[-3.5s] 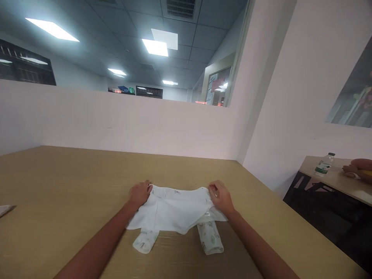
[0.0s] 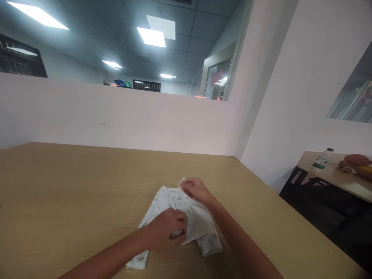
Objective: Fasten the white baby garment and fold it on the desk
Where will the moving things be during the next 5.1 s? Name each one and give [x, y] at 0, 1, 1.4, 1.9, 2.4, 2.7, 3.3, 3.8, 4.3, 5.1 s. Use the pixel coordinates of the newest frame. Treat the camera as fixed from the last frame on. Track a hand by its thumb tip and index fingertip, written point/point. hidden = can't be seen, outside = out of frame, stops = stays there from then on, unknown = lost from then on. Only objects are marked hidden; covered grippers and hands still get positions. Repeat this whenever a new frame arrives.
white patterned baby garment: [181, 215] [179, 225] [179, 226] [179, 226] [177, 226] [178, 225] [177, 225] [178, 225] [178, 224] [176, 227]
left hand: [184, 235]/[182, 236] [177, 191]/[180, 193] [179, 195]/[181, 198] [176, 199]/[178, 198] [178, 198]/[176, 198] [178, 196]/[175, 199] [180, 193]/[177, 197] stops
right hand: [181, 184]/[184, 188] [187, 190]/[186, 189] [187, 193]/[188, 194] [187, 192]/[187, 194] [185, 196]/[185, 198] [183, 198]/[184, 198] [183, 196]/[182, 196] [184, 193]/[184, 195] [180, 192]/[180, 192] [179, 193]/[179, 194]

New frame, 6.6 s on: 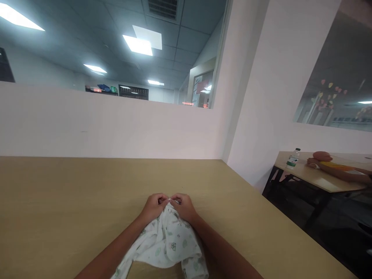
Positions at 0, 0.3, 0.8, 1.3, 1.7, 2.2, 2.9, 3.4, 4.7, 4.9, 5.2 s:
left hand: [169, 199]/[169, 202] [169, 197]/[170, 199] [170, 198]/[170, 199] [171, 198]/[169, 200] [170, 197]/[171, 199] [167, 195]/[169, 199] [168, 202]/[170, 204] [177, 216]/[176, 214] [172, 208]/[172, 210] stops
right hand: [171, 200]/[170, 200] [173, 198]/[172, 199] [172, 198]/[171, 199] [171, 199]/[172, 200] [173, 197]/[174, 201] [176, 194]/[176, 195] [182, 212]/[182, 215] [186, 204]/[188, 209] [178, 214]/[175, 211] [175, 214]/[173, 213] [176, 215]/[172, 215]

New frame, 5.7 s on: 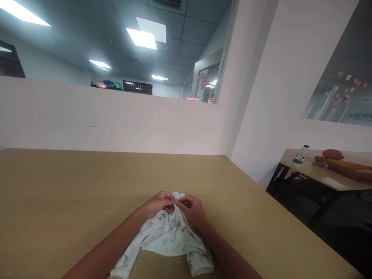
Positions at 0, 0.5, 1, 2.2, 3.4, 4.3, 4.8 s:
left hand: [179, 200]/[176, 203] [178, 201]/[176, 201] [179, 201]/[177, 201] [175, 204]/[179, 205] [178, 213]/[174, 215] [178, 211]/[175, 212] [179, 211]/[176, 210]
right hand: [177, 202]/[178, 203] [180, 202]/[179, 205] [181, 201]/[180, 204] [184, 212]/[187, 214] [178, 209]/[182, 212] stops

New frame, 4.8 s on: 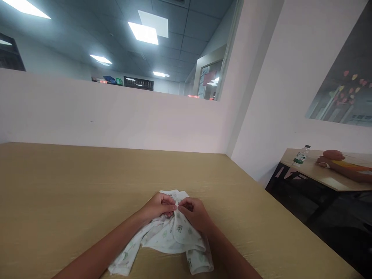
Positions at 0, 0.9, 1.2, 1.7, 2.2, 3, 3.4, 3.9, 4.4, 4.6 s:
left hand: [178, 208]/[175, 206] [181, 203]/[177, 206] [180, 202]/[177, 203] [179, 202]/[179, 198] [178, 201]/[179, 197] [180, 200]/[180, 200] [181, 202]/[182, 204] [179, 201]/[176, 205] [170, 191]/[170, 193] [171, 199]/[171, 192]
right hand: [179, 207]/[179, 209] [177, 205]/[179, 208] [180, 204]/[180, 207] [179, 205]/[180, 206] [179, 204]/[180, 205] [181, 206]/[182, 210] [182, 201]/[182, 205] [183, 204]/[186, 209] [190, 193]/[191, 196] [184, 199]/[187, 199]

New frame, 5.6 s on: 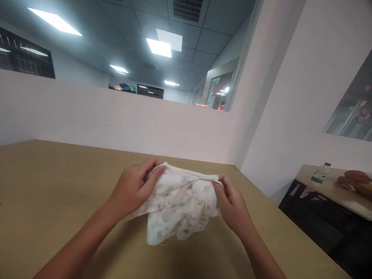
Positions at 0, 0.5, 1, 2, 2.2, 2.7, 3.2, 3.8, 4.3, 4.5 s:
white patterned baby garment: [181, 200] [163, 237] [160, 242] [162, 239] [169, 234] [173, 231] [175, 236] [172, 240] [175, 236] [175, 234]
left hand: [164, 168]/[161, 171] [153, 177]/[148, 182] [160, 205]/[162, 196] [157, 210]/[159, 195] [157, 205]/[161, 192] [176, 259]/[180, 219] [170, 254]/[177, 226] [161, 234]/[165, 209] [161, 200]/[163, 193] [160, 197]/[158, 197]
right hand: [212, 179]/[208, 184] [196, 187]/[195, 190] [210, 223]/[213, 224] [204, 204]/[207, 207] [212, 204]/[215, 208] [182, 199]/[180, 190] [186, 200]/[185, 189] [175, 224]/[176, 205] [196, 197]/[196, 196] [200, 205]/[201, 207]

